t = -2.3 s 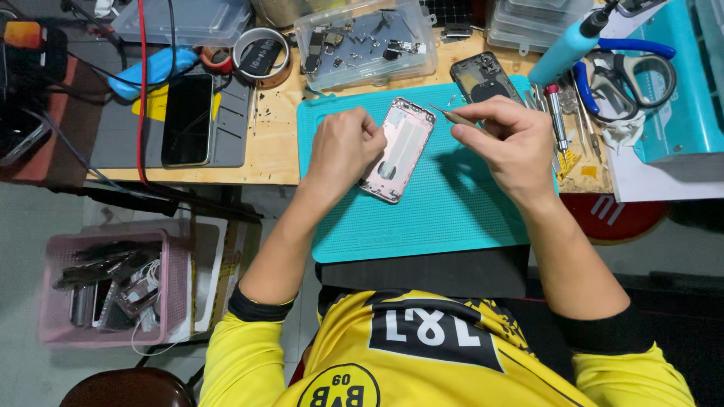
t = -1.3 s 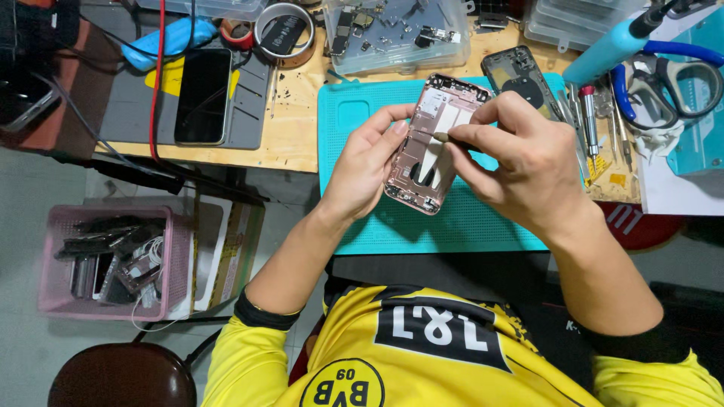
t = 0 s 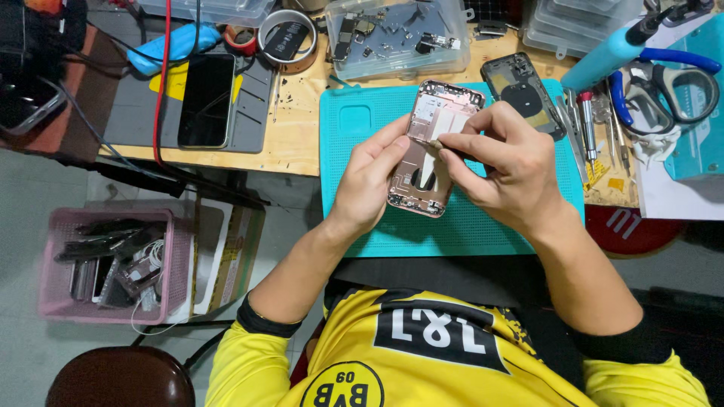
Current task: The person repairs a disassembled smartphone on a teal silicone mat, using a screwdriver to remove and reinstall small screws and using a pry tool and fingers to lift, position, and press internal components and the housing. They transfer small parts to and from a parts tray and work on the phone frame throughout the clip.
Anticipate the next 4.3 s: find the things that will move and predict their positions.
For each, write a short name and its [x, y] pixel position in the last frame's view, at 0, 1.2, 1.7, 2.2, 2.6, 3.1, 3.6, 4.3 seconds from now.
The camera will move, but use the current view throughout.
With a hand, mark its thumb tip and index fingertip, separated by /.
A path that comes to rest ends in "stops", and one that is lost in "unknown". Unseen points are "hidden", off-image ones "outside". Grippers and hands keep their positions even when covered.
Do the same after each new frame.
small precision screwdriver: [452, 148] [463, 153] [465, 151] [467, 153] [467, 154] [463, 152] [459, 153] [467, 154]
left hand: [404, 137]/[425, 113] [412, 149]/[429, 114] [410, 147]/[427, 113] [412, 143]/[428, 107] [411, 148]/[428, 113] [407, 147]/[424, 112] [406, 146]/[427, 115] [410, 141]/[428, 110]
right hand: [445, 154]/[442, 133] [446, 144]/[462, 135] [443, 154]/[460, 140] stops

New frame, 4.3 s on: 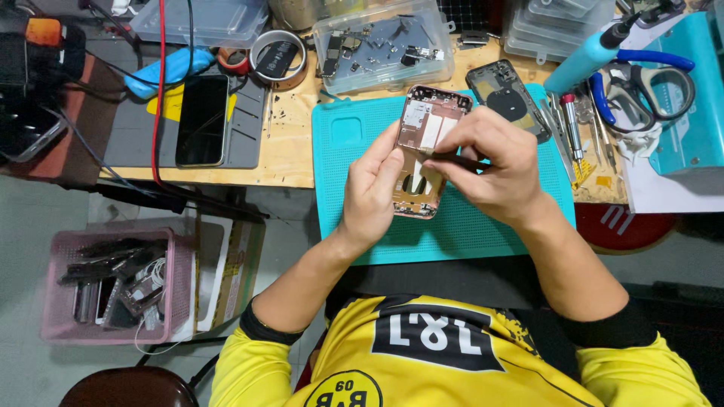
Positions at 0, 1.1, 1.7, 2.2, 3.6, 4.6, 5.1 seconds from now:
pink phone housing: [430, 153] [392, 154] [369, 160] [376, 161] [424, 156] [434, 164] [423, 140]
small precision screwdriver: [455, 159] [474, 87] [377, 48] [380, 43] [507, 87] [487, 129] [491, 124]
left hand: [399, 150]/[415, 119] [368, 141]/[381, 119] [348, 145]/[356, 122] [350, 149]/[356, 121] [420, 145]/[429, 117] [439, 150]/[435, 143] [401, 134]/[408, 97]
right hand: [430, 164]/[445, 148] [466, 94]/[473, 82] [379, 61]/[377, 50] [372, 63]/[376, 40] [475, 106]/[477, 94] [461, 149]/[461, 134] [465, 137]/[462, 129]

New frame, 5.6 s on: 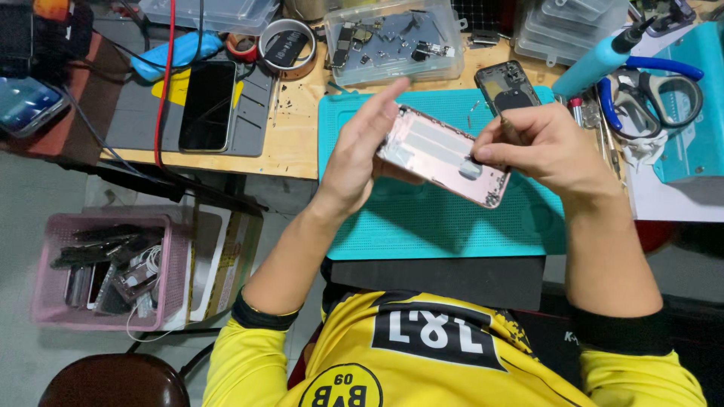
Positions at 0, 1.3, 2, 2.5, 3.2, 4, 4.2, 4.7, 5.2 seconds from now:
pink phone housing: [443, 155] [461, 153] [452, 146] [423, 91] [420, 102] [424, 154] [429, 163] [444, 159] [444, 161]
small precision screwdriver: [509, 131] [468, 137] [450, 141] [489, 109] [459, 118] [451, 51] [452, 47] [444, 44] [446, 46]
left hand: [389, 109]/[409, 83] [431, 163]/[442, 132] [418, 145]/[430, 134] [382, 109]/[393, 105] [404, 127]/[406, 131] [383, 150]/[390, 148] [393, 150]/[396, 151] [412, 140]/[409, 143] [416, 145]/[413, 145]
right hand: [485, 154]/[485, 155] [459, 146]/[446, 131] [445, 144]/[437, 134] [456, 103]/[476, 102] [434, 121]/[451, 136] [452, 56]/[448, 43] [442, 48]/[440, 37] [436, 49]/[431, 35] [431, 56]/[429, 43]

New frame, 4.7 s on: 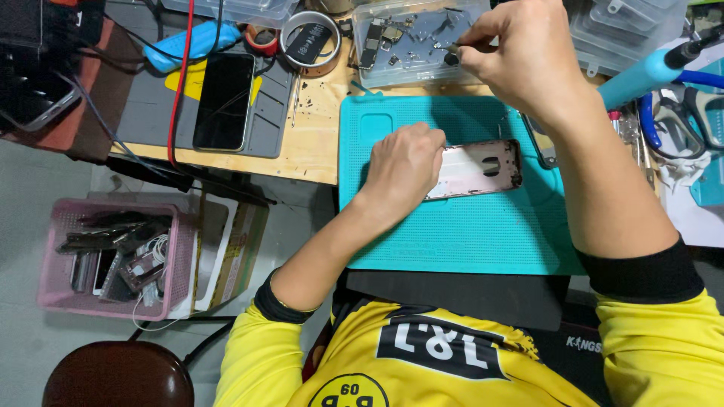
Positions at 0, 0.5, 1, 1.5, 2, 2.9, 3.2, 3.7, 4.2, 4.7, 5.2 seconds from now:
small precision screwdriver: [480, 47] [482, 50] [489, 51] [479, 53] [488, 52] [482, 52] [507, 73] [510, 125] [513, 137] [514, 140] [513, 142]
left hand: [438, 148]/[434, 151] [441, 153]/[438, 153] [439, 152]/[433, 153] [437, 151]/[432, 152] [442, 156]/[431, 148] [441, 151]/[433, 151] [439, 116]/[427, 106] [457, 137]/[453, 119] [456, 144]/[456, 135] [451, 147]/[453, 135] [446, 150]/[452, 138]
right hand: [471, 53]/[466, 37] [465, 60]/[463, 46] [481, 57]/[478, 40] [470, 62]/[472, 50] [478, 57]/[480, 46] [476, 58]/[473, 48] [490, 71]/[495, 74] [506, 128]/[501, 114] [506, 142]/[503, 126] [507, 145]/[505, 126] [502, 148]/[501, 130]

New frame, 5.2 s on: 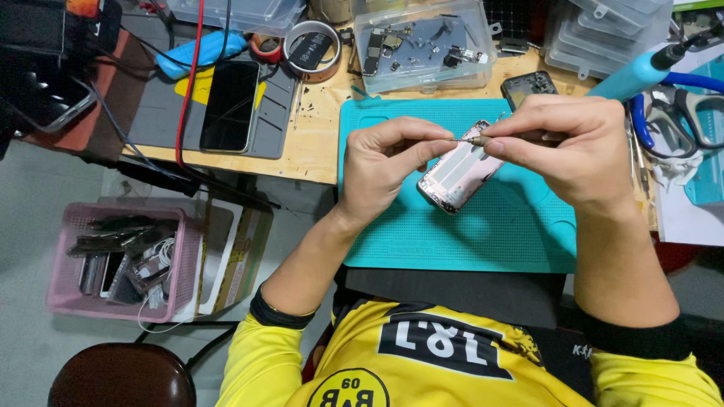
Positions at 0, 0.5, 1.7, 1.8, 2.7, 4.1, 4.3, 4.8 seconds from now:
pink phone housing: [464, 167] [464, 167] [468, 166] [468, 166] [461, 156] stops
small precision screwdriver: [503, 140] [501, 142] [474, 178] [474, 179] [471, 176] [469, 170] stops
left hand: [440, 148]/[445, 136] [443, 151]/[444, 128] [435, 169]/[425, 169] stops
right hand: [493, 146]/[491, 128] [490, 146]/[488, 129] [465, 178]/[469, 171] [465, 179]/[469, 172] [459, 178]/[463, 169] [456, 176]/[462, 163] [457, 172]/[464, 163] [458, 174]/[459, 165]

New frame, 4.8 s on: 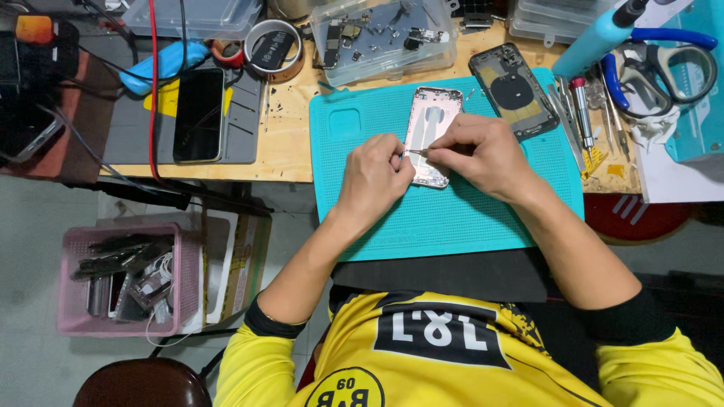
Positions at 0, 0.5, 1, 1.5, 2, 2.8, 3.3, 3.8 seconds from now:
small precision screwdriver: [445, 150] [444, 152] [443, 152] [442, 152] [440, 152] [441, 151] [456, 52] [429, 46]
left hand: [405, 156]/[396, 155] [405, 157]/[397, 153] [408, 157]/[397, 155] [408, 155]/[396, 155] [405, 156]/[396, 154] [405, 155]/[395, 156] [397, 150]/[381, 152] [353, 124]/[341, 128]
right hand: [433, 158]/[433, 149] [434, 162]/[431, 149] [432, 160]/[433, 149] [431, 162]/[434, 141] [428, 155]/[435, 141] [428, 157]/[433, 146] [441, 62]/[440, 46] [422, 56]/[419, 46]

